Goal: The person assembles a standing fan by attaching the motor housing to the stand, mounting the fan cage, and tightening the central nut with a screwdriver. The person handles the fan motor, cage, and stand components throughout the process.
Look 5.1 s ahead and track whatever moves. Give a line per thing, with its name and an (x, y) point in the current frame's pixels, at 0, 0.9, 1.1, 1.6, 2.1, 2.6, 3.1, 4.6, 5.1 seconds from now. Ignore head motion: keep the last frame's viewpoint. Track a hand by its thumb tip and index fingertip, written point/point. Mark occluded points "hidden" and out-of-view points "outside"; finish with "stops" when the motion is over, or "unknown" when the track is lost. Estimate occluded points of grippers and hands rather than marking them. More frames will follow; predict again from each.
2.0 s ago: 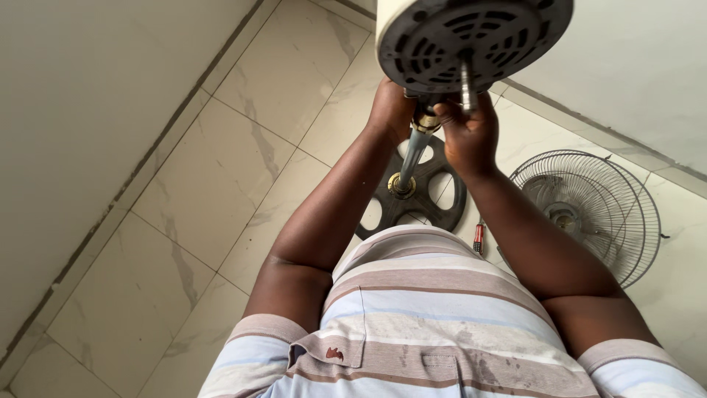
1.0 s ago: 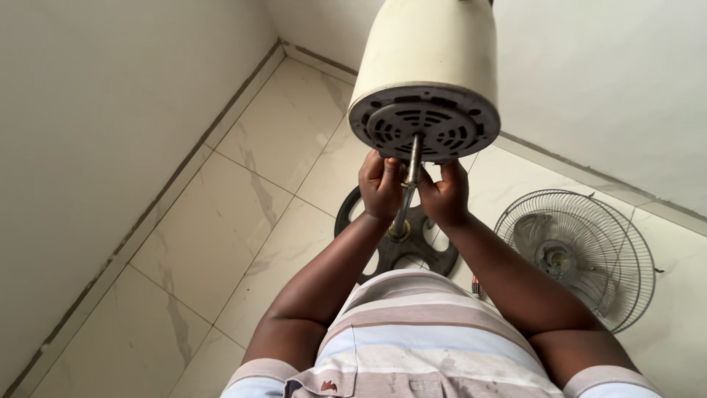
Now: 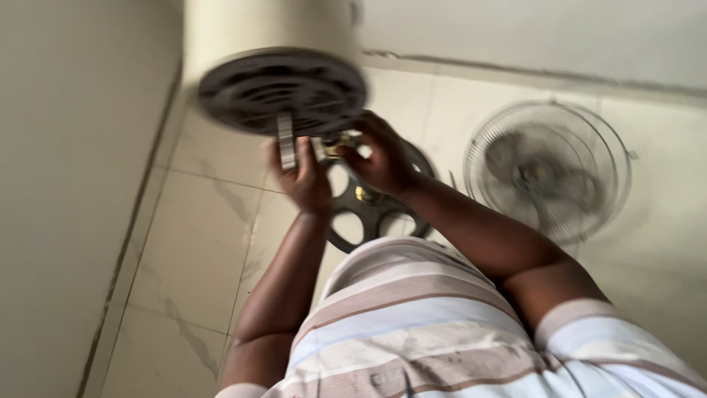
rear wire fan guard with black centre ring: (538, 174) (538, 174) (538, 174) (538, 174) (557, 187) (533, 172) (487, 167) (497, 151) (537, 165)
left hand: (304, 143)/(286, 133) (472, 213)/(477, 195) (477, 221)/(484, 201) (487, 230)/(486, 212) (472, 226)/(466, 208) (445, 182)/(423, 176) (394, 177)/(396, 175) (397, 154)/(399, 148) (418, 159)/(420, 142)
right hand: (340, 149)/(340, 120) (505, 233)/(523, 239) (525, 249)/(536, 268) (538, 245)/(526, 249) (541, 257)/(546, 260) (569, 259)/(569, 251) (546, 244)/(543, 235) (565, 161)/(570, 157) outside/(686, 167)

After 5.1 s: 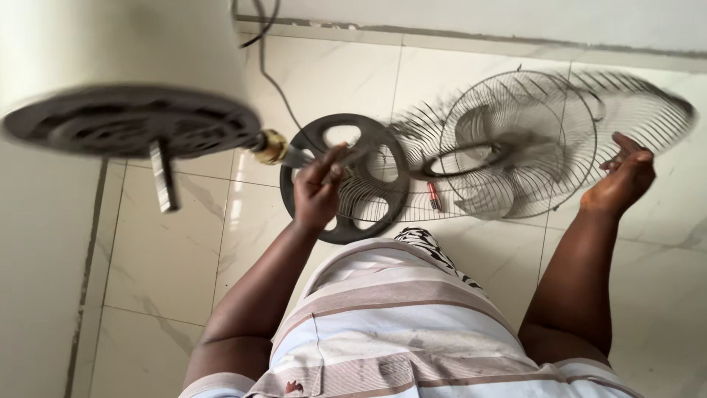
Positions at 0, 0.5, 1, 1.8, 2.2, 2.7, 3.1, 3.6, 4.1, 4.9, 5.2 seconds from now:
rear wire fan guard with black centre ring: (470, 158) (490, 165) (404, 102) (281, 66) (288, 38) (299, 23) (293, 24) (304, 29) (311, 50) (302, 17) (294, 18)
left hand: (340, 167)/(341, 147) (294, 257)/(290, 221) (131, 369)/(12, 335) outside outside outside (31, 214)/outside (98, 200)/(97, 186) (97, 203)/(102, 190) (88, 190)/(95, 179) (91, 194)/(99, 181)
right hand: (656, 150)/(625, 144) (692, 117)/(665, 129) (644, 66)/(590, 75) (522, 95)/(464, 90) (517, 83)/(466, 73) (520, 75)/(463, 81) (499, 92)/(448, 97) (505, 100)/(454, 96) (511, 100)/(458, 90) (508, 76)/(454, 81) (509, 78)/(456, 78)

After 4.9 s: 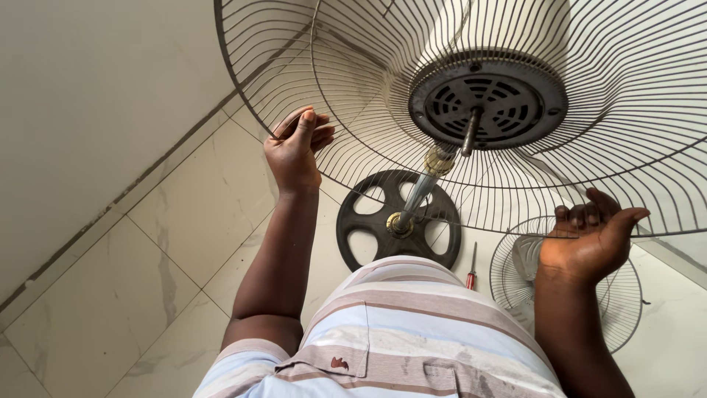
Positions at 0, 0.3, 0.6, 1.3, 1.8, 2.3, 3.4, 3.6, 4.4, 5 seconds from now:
rear wire fan guard with black centre ring: (487, 104) (482, 102) (485, 103) (482, 102) (477, 112) (475, 108) (478, 103) (470, 102) (477, 105) (478, 105)
left hand: (306, 111)/(310, 108) (305, 114)/(310, 111) (314, 124)/(318, 120) (329, 134)/(335, 131) (319, 130)/(312, 113) (313, 121)/(315, 116) (316, 119)/(319, 118) stops
right hand: (653, 214)/(594, 199) (657, 214)/(599, 198) (677, 216)/(619, 197) outside/(660, 199) outside/(650, 199) outside/(663, 193) (562, 151)/(571, 143) (550, 129)/(558, 126) (527, 106)/(545, 110) (536, 103)/(539, 98)

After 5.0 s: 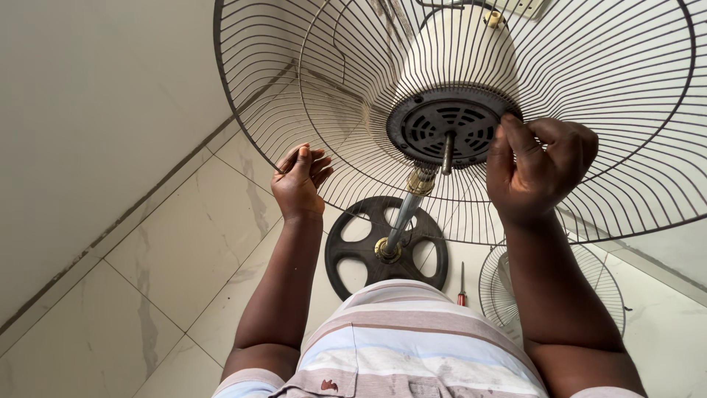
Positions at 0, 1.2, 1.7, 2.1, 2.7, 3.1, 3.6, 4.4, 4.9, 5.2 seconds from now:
right hand: (503, 124)/(505, 120) (501, 133)/(522, 138) (496, 133)/(519, 137) (497, 136)/(516, 138) (503, 133)/(517, 136) (503, 129)/(518, 130) (499, 130)/(524, 137) (494, 136)/(508, 120) (500, 134)/(506, 120) (492, 132)/(508, 115)

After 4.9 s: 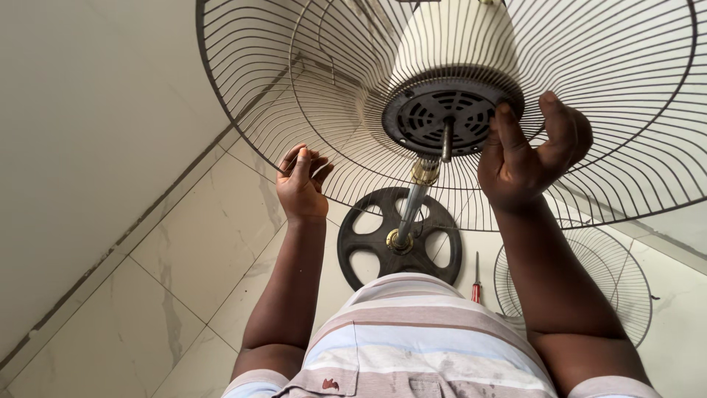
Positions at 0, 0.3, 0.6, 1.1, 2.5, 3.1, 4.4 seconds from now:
rear wire fan guard with black centre ring: (453, 115) (453, 111) (452, 113) (449, 112) (431, 100) (430, 105) (424, 94)
left hand: (302, 151)/(303, 149) (299, 149)/(304, 151) (301, 151)/(297, 144) (324, 162)/(267, 173) (438, 140)/(442, 111) (440, 145)/(443, 136) (434, 122)/(428, 120)
right hand: (500, 121)/(505, 106) (491, 119)/(507, 100) (480, 124)/(505, 98) (478, 120)/(503, 96) (463, 126)/(483, 93) (458, 135)/(482, 102) (493, 224)/(504, 213)

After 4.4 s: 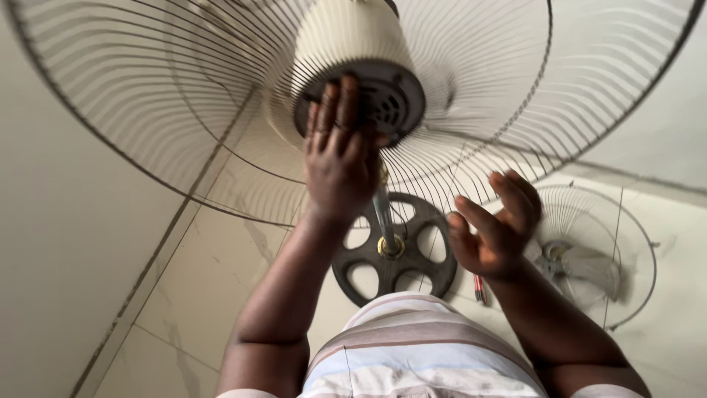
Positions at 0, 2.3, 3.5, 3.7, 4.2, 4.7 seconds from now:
rear wire fan guard with black centre ring: (360, 103) (351, 104) (380, 133) (388, 111) (384, 117) (425, 163)
red-handled screwdriver: (479, 286) (449, 308) (458, 198) (456, 167) (497, 175) (520, 209)
left hand: (376, 127)/(372, 125) (325, 105)/(322, 106) (401, 163)/(400, 147) (412, 142)/(411, 120) (406, 143)/(400, 129) (429, 188)/(428, 175)
right hand: (456, 212)/(462, 200) (447, 319)/(455, 308) (503, 226)/(516, 198) (511, 209)/(524, 181) (546, 218)/(547, 187) (546, 230)/(556, 202)

